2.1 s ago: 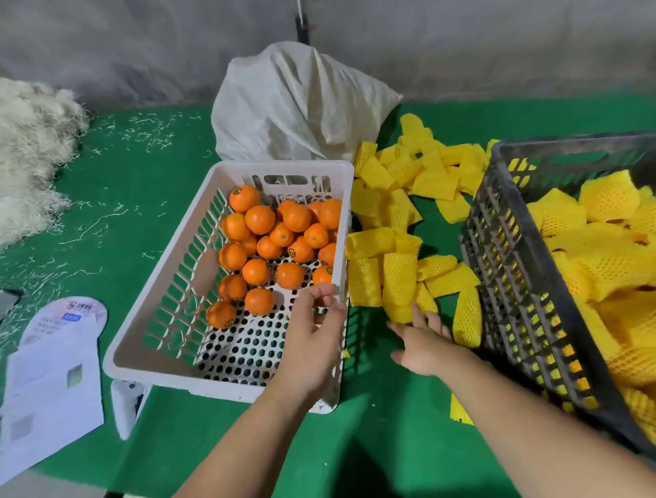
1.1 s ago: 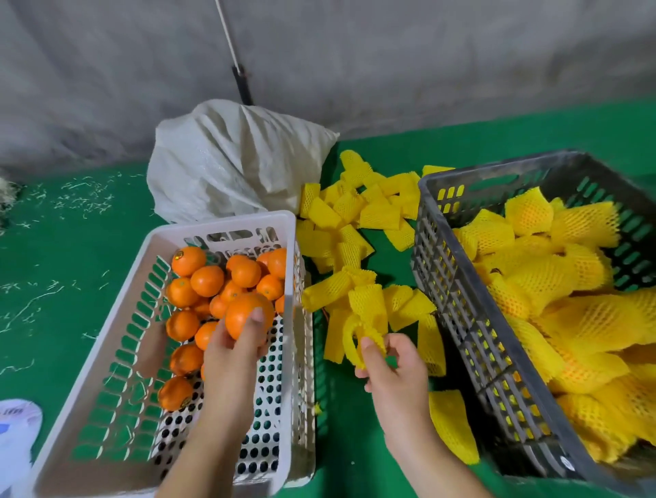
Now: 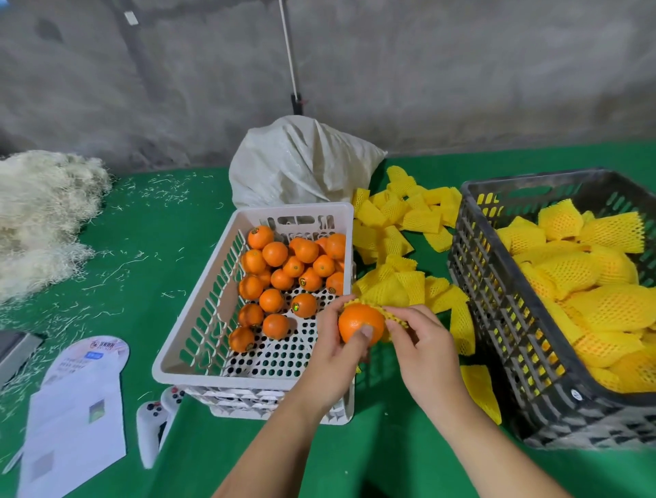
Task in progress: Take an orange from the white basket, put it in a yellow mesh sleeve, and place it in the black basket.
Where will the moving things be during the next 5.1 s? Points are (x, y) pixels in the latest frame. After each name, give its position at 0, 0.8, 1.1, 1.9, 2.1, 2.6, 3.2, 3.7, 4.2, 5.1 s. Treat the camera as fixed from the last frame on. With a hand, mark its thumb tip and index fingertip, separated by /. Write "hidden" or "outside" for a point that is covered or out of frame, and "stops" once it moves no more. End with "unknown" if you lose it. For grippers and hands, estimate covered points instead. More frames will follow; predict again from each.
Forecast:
orange: (361, 323) (357, 321) (369, 324) (353, 321) (350, 320) (340, 310) (367, 314) (394, 312) (536, 263) hidden
yellow mesh sleeve: (377, 311) (362, 302) (365, 304) (349, 305) (348, 305) (340, 305) (367, 312) (397, 313) (535, 264) hidden
left hand: (371, 326)/(356, 295) (368, 319)/(345, 300) (365, 327)/(355, 302) (367, 327)/(343, 294) (364, 322)/(341, 295) (356, 326)/(329, 293) (378, 349)/(344, 285) (396, 320)/(387, 308) (406, 338)/(402, 317) (413, 272)/(396, 247)
right hand: (390, 320)/(382, 308) (375, 318)/(374, 293) (393, 313)/(381, 292) (377, 320)/(365, 295) (379, 318)/(369, 302) (365, 340)/(363, 324) (361, 342)/(378, 287) (414, 330)/(411, 290) (539, 239)/(547, 229) (414, 258)/(421, 244)

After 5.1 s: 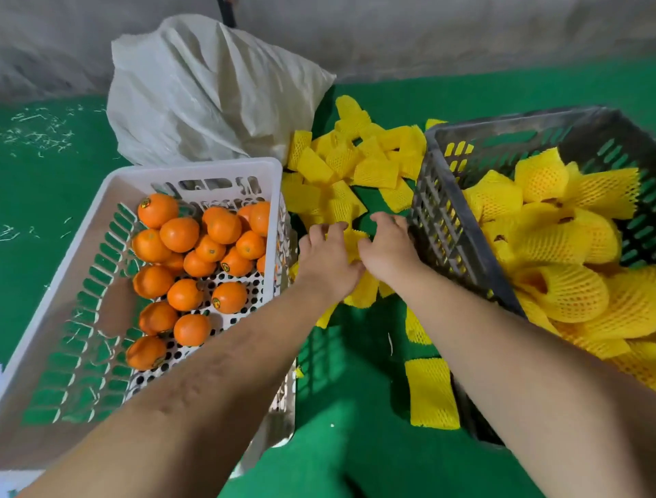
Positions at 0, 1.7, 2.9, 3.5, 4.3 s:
bunch of yellow mesh sleeves: (343, 195) (357, 263) (370, 336) (370, 326) (370, 326)
left hand: (363, 258)/(341, 222) (347, 255)/(340, 255) (375, 411)/(339, 374) (243, 362)/(253, 352) (280, 329)/(281, 306)
right hand: (364, 238)/(373, 215) (370, 250)/(362, 238) (408, 387)/(410, 365) (314, 373)/(337, 318) (349, 317)/(346, 316)

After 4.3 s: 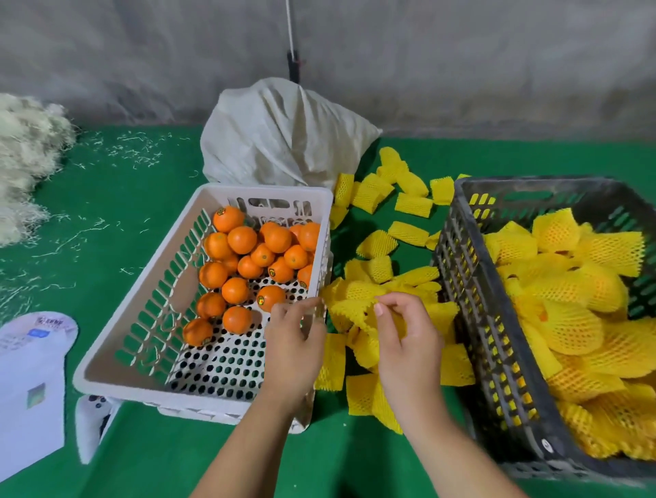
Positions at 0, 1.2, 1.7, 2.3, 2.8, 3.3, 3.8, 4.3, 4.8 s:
orange: (271, 298) (278, 283) (327, 342) (308, 332) (326, 344) (317, 321) (309, 329) (441, 305) (489, 231)
yellow mesh sleeve: (359, 311) (358, 337) (360, 304) (330, 304) (332, 307) (322, 307) (316, 318) (443, 297) (493, 227)
left hand: (319, 316)/(322, 297) (290, 291)/(272, 266) (318, 360)/(340, 317) (326, 351)/(298, 301) (335, 366)/(313, 321) (320, 347)/(296, 303) (316, 348)/(289, 297) (323, 340)/(319, 305) (331, 343)/(338, 329)
right hand: (378, 306)/(376, 303) (374, 328)/(373, 310) (351, 296)/(367, 305) (326, 352)/(321, 344) (342, 343)/(329, 330) (332, 350)/(329, 336) (305, 338)/(331, 315) (401, 323)/(463, 293) (468, 304)/(521, 268)

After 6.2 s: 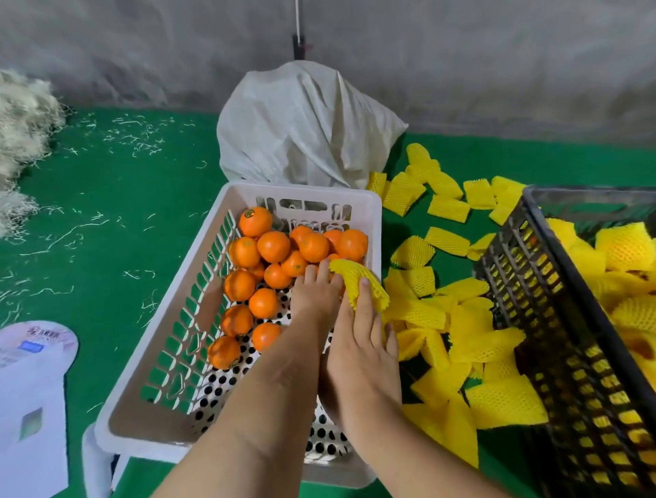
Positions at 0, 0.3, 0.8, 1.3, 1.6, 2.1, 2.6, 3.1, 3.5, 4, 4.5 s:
orange: hidden hidden (333, 295) (368, 328) (392, 362) (412, 386) (408, 370) (415, 361) (393, 358) (398, 343) (398, 337)
yellow mesh sleeve: (359, 281) (365, 284) (362, 280) (392, 294) (408, 307) (422, 318) (422, 317) (424, 307) (401, 327) stops
left hand: (335, 295)/(337, 267) (337, 287)/(341, 264) (342, 296)/(329, 280) (392, 332)/(389, 331) (429, 390)/(411, 345) (466, 443)/(445, 378) (454, 430)/(431, 365) (453, 420)/(416, 345) (429, 431)/(408, 360) (419, 408)/(406, 371) (438, 419)/(418, 360)
right hand: (351, 335)/(353, 292) (327, 353)/(354, 296) (321, 339)/(353, 284) (414, 360)/(410, 320) (447, 374)/(437, 347) (484, 375)/(486, 361) (476, 373)/(478, 366) (484, 399)/(468, 384) (444, 440)/(446, 421) (437, 445)/(452, 431) (491, 457)/(490, 432)

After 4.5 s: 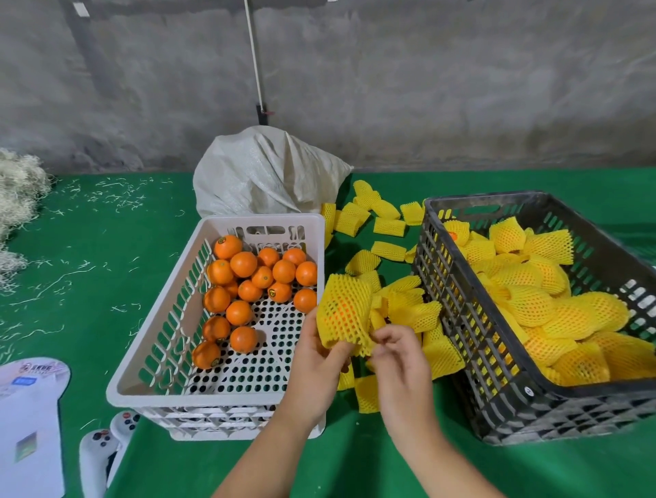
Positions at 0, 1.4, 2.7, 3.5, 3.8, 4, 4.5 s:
orange: (343, 316) (479, 233) stops
orange: (243, 339) (243, 339) (349, 312) (338, 322) (339, 325) (332, 325) (347, 331)
yellow mesh sleeve: (345, 312) (482, 231) stops
yellow mesh sleeve: hidden hidden (397, 303) (398, 308) (398, 313) (365, 318) (367, 316)
left hand: (353, 339)/(340, 307) (279, 303)/(276, 301) (316, 285)/(348, 291) (354, 322)/(358, 315) (353, 334)/(353, 315) (344, 326)/(353, 314) (370, 336)/(343, 292)
right hand: (375, 342)/(375, 330) (398, 338)/(406, 313) (357, 326)/(361, 299) (362, 309)/(362, 305) (356, 304)/(365, 300) (368, 306)/(369, 301) (377, 321)/(374, 317)

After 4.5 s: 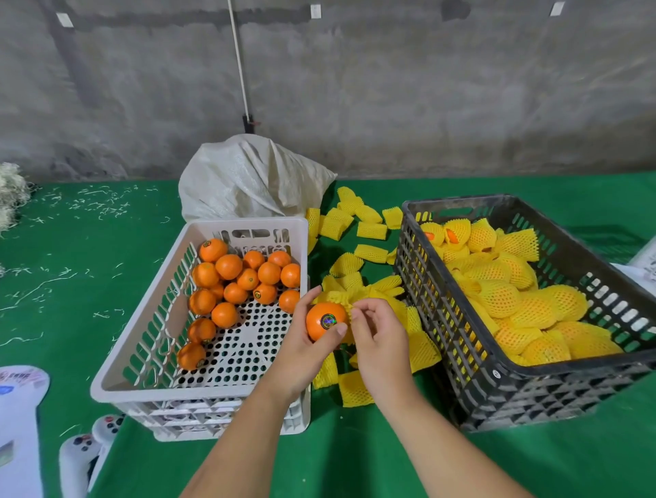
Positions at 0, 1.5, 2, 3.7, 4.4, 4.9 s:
orange: (327, 321) (315, 309) (367, 308) (451, 251) stops
orange: (191, 356) (191, 356) (191, 356) (218, 361) (318, 304) (328, 322)
yellow mesh sleeve: (345, 306) (318, 307) (367, 307) (451, 251) stops
left hand: (348, 324)/(324, 286) (326, 322)/(306, 299) (346, 335)/(331, 301) (221, 351)/(213, 342) (329, 304)/(325, 291) (327, 321)/(342, 315)
right hand: (355, 311)/(352, 307) (345, 333)/(336, 313) (346, 305)/(379, 283) (358, 299)/(357, 297) (348, 294)/(339, 299) (350, 302)/(345, 292)

